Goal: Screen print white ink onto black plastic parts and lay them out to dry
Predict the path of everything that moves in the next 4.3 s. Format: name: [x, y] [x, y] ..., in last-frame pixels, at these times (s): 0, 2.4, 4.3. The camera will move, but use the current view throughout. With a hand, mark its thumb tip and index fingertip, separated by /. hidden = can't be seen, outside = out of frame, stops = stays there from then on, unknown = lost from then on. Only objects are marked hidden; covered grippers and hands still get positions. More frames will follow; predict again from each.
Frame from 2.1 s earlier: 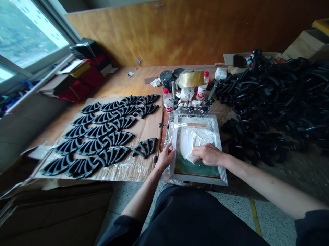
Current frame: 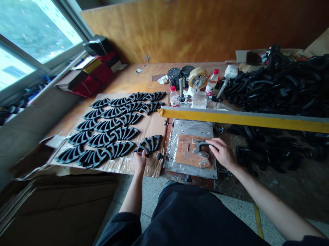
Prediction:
aluminium screen printing frame: [236, 118] [210, 147] [222, 117]
curved black plastic handle: [203, 145] hidden [192, 145]
left hand: [145, 150]/[143, 152] [176, 131]/[181, 133] [194, 146]/[198, 152]
right hand: [212, 145]/[207, 142] [238, 133]/[232, 130] [197, 149]/[198, 150]

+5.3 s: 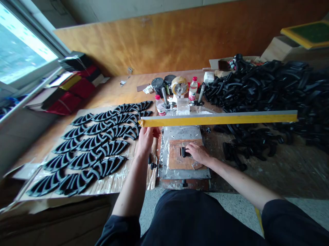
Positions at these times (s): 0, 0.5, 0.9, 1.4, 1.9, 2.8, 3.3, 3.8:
aluminium screen printing frame: [211, 119] [197, 150] [192, 149] [193, 149] [203, 139] [208, 116] [216, 114] [197, 149]
ink-covered squeegee: [183, 107] [183, 107] [184, 141] [185, 159] [182, 111] stops
curved black plastic handle: [159, 152] [147, 154] stops
curved black plastic handle: [187, 151] hidden hidden hidden hidden [137, 159] [142, 158] [142, 158]
left hand: [153, 122]/[159, 127] [165, 146]/[167, 142] [171, 154]/[168, 146] [170, 154]/[167, 146] [152, 131]/[164, 132] [142, 157]/[144, 166] [150, 126]/[156, 132] [164, 148]/[167, 144]
right hand: [186, 151]/[187, 151] [212, 127]/[211, 125] [186, 144]/[185, 144] [190, 156]/[187, 156] [216, 108]/[215, 109] [230, 153]/[226, 155] [190, 151]/[183, 150] [205, 143]/[204, 139]

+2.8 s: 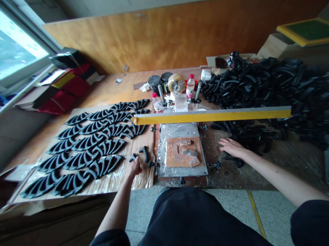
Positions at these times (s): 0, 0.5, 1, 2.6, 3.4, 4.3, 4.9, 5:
aluminium screen printing frame: [206, 114] [213, 112] [194, 147] [219, 114] [204, 114] [193, 148] [189, 147] [190, 147]
ink-covered squeegee: [181, 103] [181, 103] [181, 103] [181, 103] [181, 103] [181, 103] [180, 154] [183, 157]
curved black plastic handle: hidden [183, 148] hidden [186, 148] [133, 163] [135, 160] stops
left hand: [140, 156]/[142, 165] [147, 125]/[153, 131] [161, 146]/[164, 142] [146, 120]/[158, 117] [136, 161]/[141, 170] [162, 149]/[165, 145] [168, 155]/[165, 148] [168, 155]/[166, 148]
right hand: [227, 150]/[223, 152] [187, 149]/[180, 148] [203, 140]/[201, 137] [199, 133]/[201, 136] [238, 148]/[233, 142] unknown

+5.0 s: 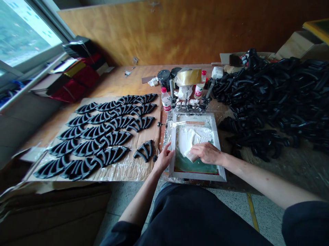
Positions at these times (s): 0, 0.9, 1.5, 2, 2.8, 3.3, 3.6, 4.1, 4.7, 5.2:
aluminium screen printing frame: [196, 145] [228, 115] [225, 111] [225, 111] [207, 143] [195, 146] [195, 145] [196, 146] [228, 109] [209, 116]
ink-covered squeegee: [192, 154] [193, 99] [193, 99] [193, 99] [193, 99] [189, 130] [192, 154] [190, 135] [193, 100] [193, 100]
curved black plastic handle: hidden [192, 146] [192, 146] [137, 158] stops
curved black plastic handle: hidden hidden hidden [223, 134] hidden hidden hidden hidden [191, 144] [157, 161]
left hand: [174, 151]/[171, 144] [156, 112]/[169, 112] [154, 152]/[160, 156] [142, 154]/[142, 165] [163, 132]/[172, 132] [173, 153]/[170, 145] [173, 153]/[171, 146] [173, 153]/[170, 145] [160, 112]/[170, 111] [151, 156]/[158, 158]
right hand: [197, 152]/[193, 155] [213, 125]/[215, 128] [215, 146]/[209, 146] [225, 137]/[218, 133] unknown

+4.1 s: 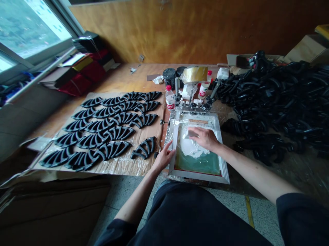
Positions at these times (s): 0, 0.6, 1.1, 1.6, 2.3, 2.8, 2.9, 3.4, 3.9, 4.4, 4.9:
aluminium screen printing frame: [198, 145] [234, 108] [214, 114] [214, 114] [214, 114] [214, 114] [214, 114] [224, 112] [204, 146] [197, 145] [198, 145]
ink-covered squeegee: [192, 134] [197, 98] [197, 98] [197, 98] [197, 98] [197, 98] [197, 98] [197, 98] [197, 98] [192, 152] [192, 142]
curved black plastic handle: hidden [193, 143] [158, 157] hidden hidden hidden hidden hidden hidden hidden hidden
bunch of nested black handles: hidden hidden hidden [141, 147] [143, 133] stops
curved black plastic handle: hidden hidden hidden hidden hidden [241, 158] [240, 157] [196, 146] hidden hidden hidden
left hand: [175, 150]/[172, 142] [165, 108]/[175, 108] [153, 152]/[159, 154] unknown
right hand: [191, 139]/[187, 131] [203, 139]/[205, 140] [159, 157]/[160, 156] [150, 149]/[153, 145] [154, 138]/[153, 134] [243, 163]/[242, 156] [244, 162]/[243, 154] [195, 146]/[190, 142] unknown

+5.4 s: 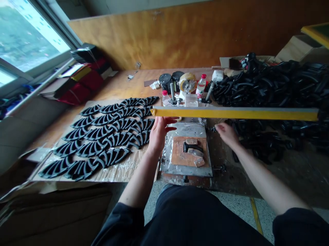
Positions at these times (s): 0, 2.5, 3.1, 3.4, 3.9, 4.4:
aluminium screen printing frame: [226, 113] [212, 113] stops
curved black plastic handle: [193, 147] [182, 152] [178, 161] [177, 167] [177, 166] [177, 162]
small white wiping cloth: hidden hidden [179, 150] [173, 156] [177, 158] [185, 153]
left hand: [161, 113]/[169, 113] [182, 157]/[180, 159] [181, 167]/[176, 168] stops

